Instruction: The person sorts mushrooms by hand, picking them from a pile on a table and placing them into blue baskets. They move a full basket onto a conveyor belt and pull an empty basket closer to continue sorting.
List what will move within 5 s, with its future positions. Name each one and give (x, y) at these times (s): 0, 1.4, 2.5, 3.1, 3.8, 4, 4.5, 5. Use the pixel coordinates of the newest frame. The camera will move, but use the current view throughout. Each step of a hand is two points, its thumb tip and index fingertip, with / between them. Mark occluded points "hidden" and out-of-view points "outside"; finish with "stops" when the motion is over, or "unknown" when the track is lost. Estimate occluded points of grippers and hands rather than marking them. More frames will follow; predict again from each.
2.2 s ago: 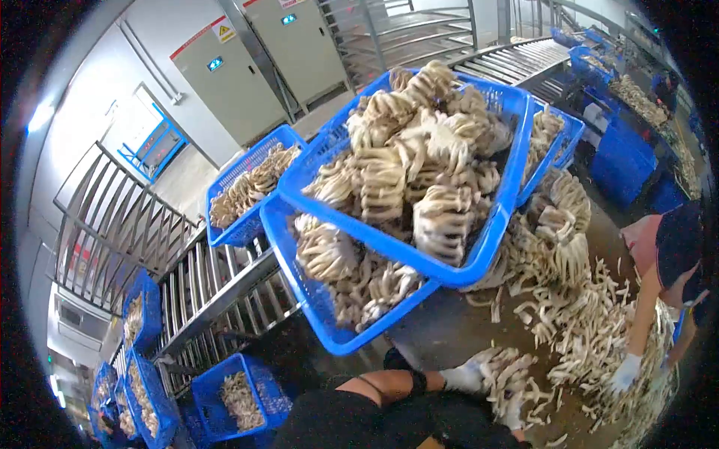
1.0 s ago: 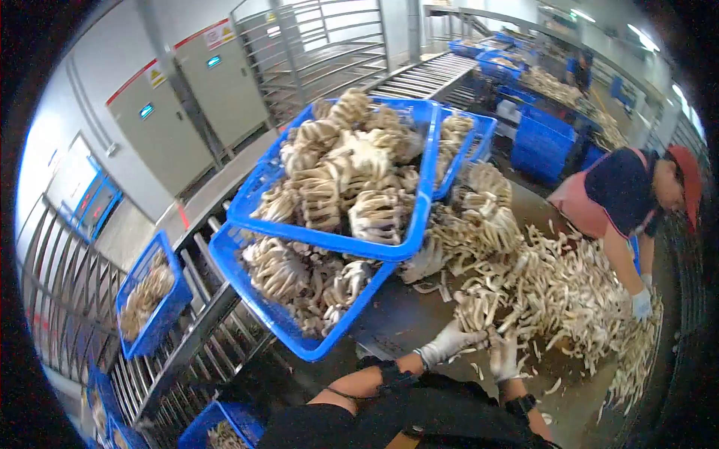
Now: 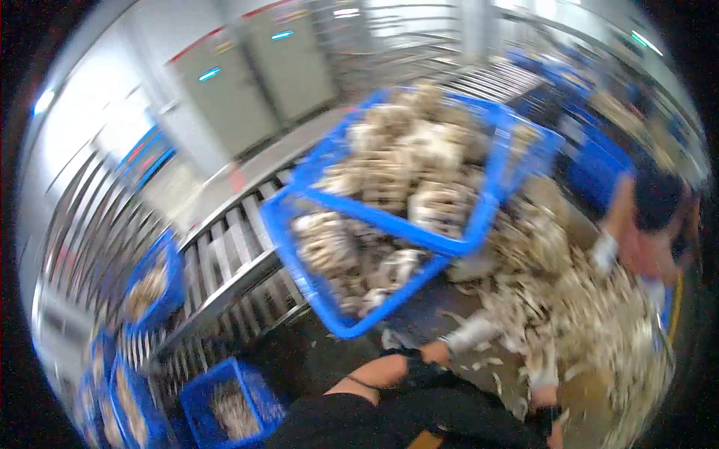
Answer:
pale long-stemmed mushroom cluster: (508, 318) hidden (516, 315) (516, 315) (508, 325) (508, 323) (525, 318) (509, 308)
left hand: (509, 325)/(511, 321) (518, 321)/(522, 309) (519, 361)/(525, 359) (547, 340)/(547, 341) (501, 359)/(489, 360) (487, 335)/(479, 332) (530, 317)/(538, 314) (509, 305)/(520, 306)
right hand: (529, 361)/(535, 342) (468, 298)/(469, 285) (546, 345)/(541, 342) (568, 349)/(563, 347) (506, 333)/(522, 320) (507, 337)/(516, 320) (534, 336)/(543, 324) (547, 330)/(548, 323)

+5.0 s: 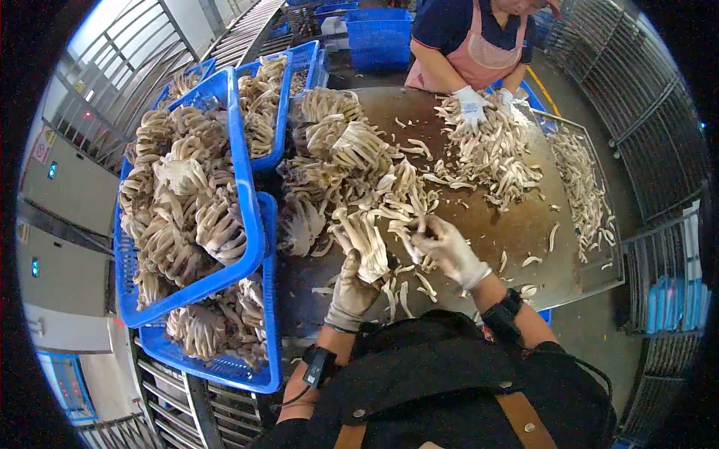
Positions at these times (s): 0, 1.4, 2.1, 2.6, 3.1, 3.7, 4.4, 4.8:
pale long-stemmed mushroom cluster: (363, 241) (383, 253) (393, 257) (376, 268) (374, 270) (380, 263) (393, 267) (393, 258)
left hand: (351, 252)/(367, 236) (394, 269)/(391, 247) (396, 272)/(403, 258) (379, 283)/(383, 267) (388, 287)/(388, 273) (384, 276)/(384, 265) (393, 281)/(395, 273) (388, 278)/(390, 258)
right hand: (413, 236)/(409, 226) (418, 265)/(424, 257) (498, 314)/(502, 292) (417, 278)/(412, 253) (392, 278)/(389, 257) (388, 270)/(383, 253) (402, 270)/(398, 258) (413, 259)/(410, 244)

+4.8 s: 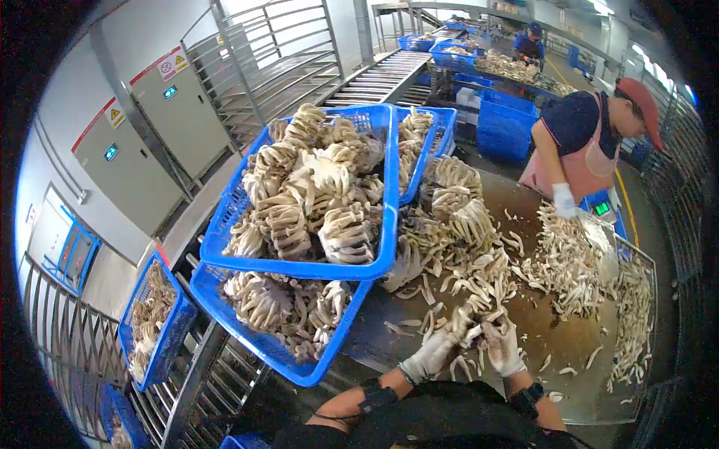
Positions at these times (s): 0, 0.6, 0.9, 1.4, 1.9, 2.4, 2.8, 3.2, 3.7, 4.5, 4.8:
gray-capped mushroom cluster: (403, 265) (403, 265) (404, 262) (410, 304) (455, 328) (475, 333) (484, 326) (470, 340) (479, 317) (455, 305) (453, 299)
small brown mushroom clump: hidden hidden hidden hidden hidden (434, 331) (415, 295) (410, 277) stops
left hand: (467, 332)/(471, 318) (470, 349)/(467, 324) (424, 283)/(411, 258) (424, 342)/(414, 315) (450, 367)/(453, 349) (440, 330)/(436, 307) (453, 324)/(445, 292) (456, 355)/(455, 326) (470, 336)/(470, 307) (457, 313)/(466, 305) (459, 307)/(469, 302)
right hand: (487, 327)/(490, 314) (479, 341)/(482, 320) (455, 346)/(457, 329) (433, 290)/(439, 271) (463, 344)/(468, 318) (478, 337)/(485, 320) (489, 331)/(491, 318) (469, 347)/(483, 332) (478, 327)/(491, 300) (468, 325)/(474, 306) (467, 334)/(477, 314)

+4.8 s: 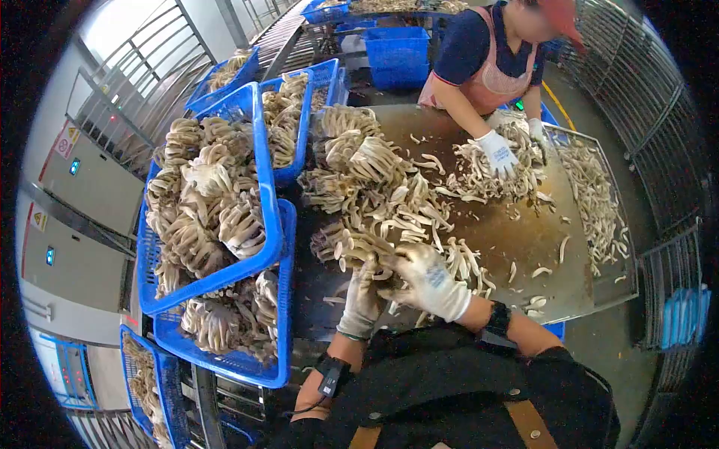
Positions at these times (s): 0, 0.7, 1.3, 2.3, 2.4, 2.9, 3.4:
gray-capped mushroom cluster: (364, 250) (381, 268) (380, 276) (370, 287) (374, 287) (363, 273) (374, 272)
left hand: (372, 257)/(383, 247) (387, 284)/(395, 268) (384, 282)/(393, 272) (386, 297)/(386, 279) (387, 300)/(387, 282) (383, 286)/(376, 268) (386, 288)/(384, 272)
right hand: (390, 282)/(392, 258) (406, 293)/(405, 277) (477, 307)/(476, 290) (408, 296)/(410, 276) (398, 295)/(399, 276) (389, 286)/(387, 263) (394, 280)/(391, 256)

